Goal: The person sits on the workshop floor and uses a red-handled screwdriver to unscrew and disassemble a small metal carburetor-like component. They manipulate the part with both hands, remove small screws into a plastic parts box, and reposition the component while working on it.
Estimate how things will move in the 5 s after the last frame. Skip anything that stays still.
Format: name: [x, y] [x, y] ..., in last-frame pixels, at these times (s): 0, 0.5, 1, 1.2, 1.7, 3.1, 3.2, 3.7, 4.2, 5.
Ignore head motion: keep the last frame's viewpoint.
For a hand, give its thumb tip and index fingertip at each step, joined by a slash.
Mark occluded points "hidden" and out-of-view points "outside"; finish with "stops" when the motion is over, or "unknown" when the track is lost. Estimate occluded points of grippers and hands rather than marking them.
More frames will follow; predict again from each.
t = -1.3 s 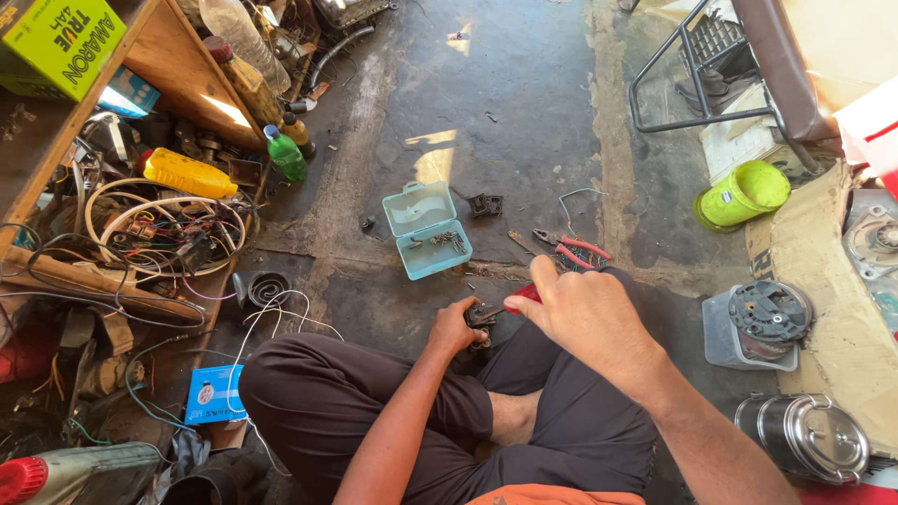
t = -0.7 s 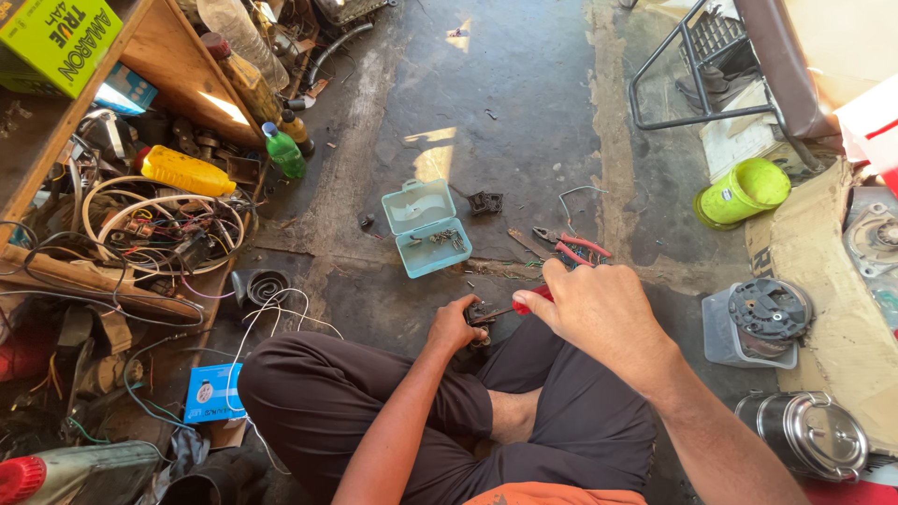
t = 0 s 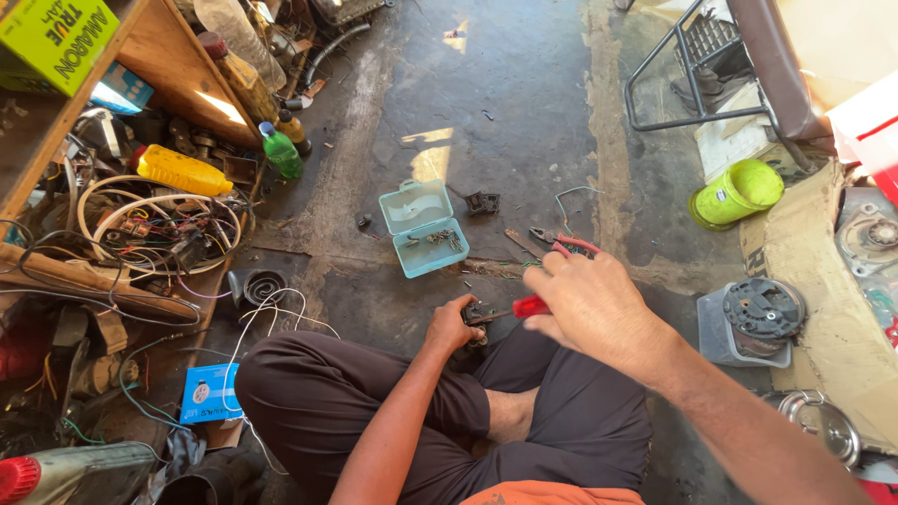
red-handled screwdriver: [521, 309] [511, 311] [512, 309] [516, 309] [524, 304] [512, 302] [496, 309] [520, 299] [522, 297] [517, 303]
right hand: [530, 323]/[547, 294] [524, 315]/[541, 305] [528, 319]/[534, 299] [545, 324]/[529, 294] [547, 315]/[548, 299] [544, 309]/[522, 285] [537, 309]/[524, 296] [544, 306]/[527, 283] [542, 308]/[533, 285] [553, 313]/[548, 305]

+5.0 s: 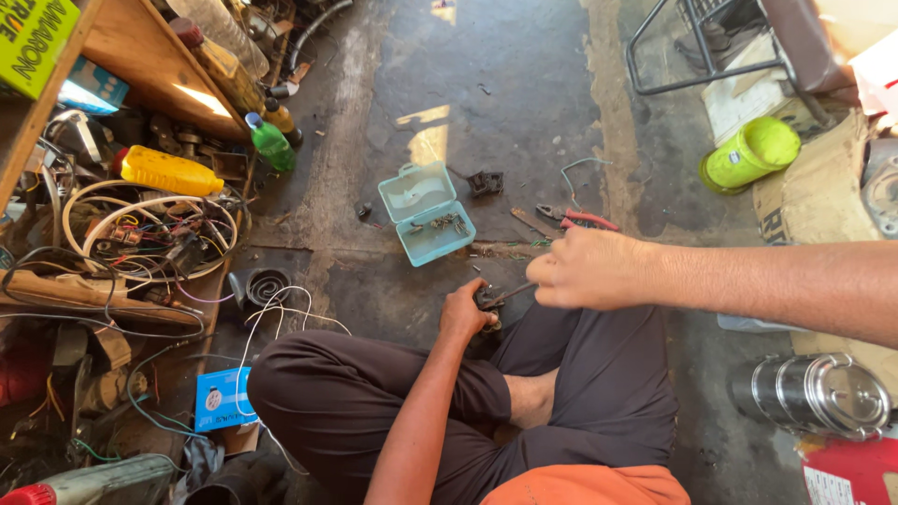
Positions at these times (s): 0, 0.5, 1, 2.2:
red-handled screwdriver: [532, 285] [524, 293] [514, 293] [504, 297]
right hand: [570, 292]/[565, 284] [572, 299]/[552, 274] [556, 293]/[549, 284] [551, 298]/[536, 285]

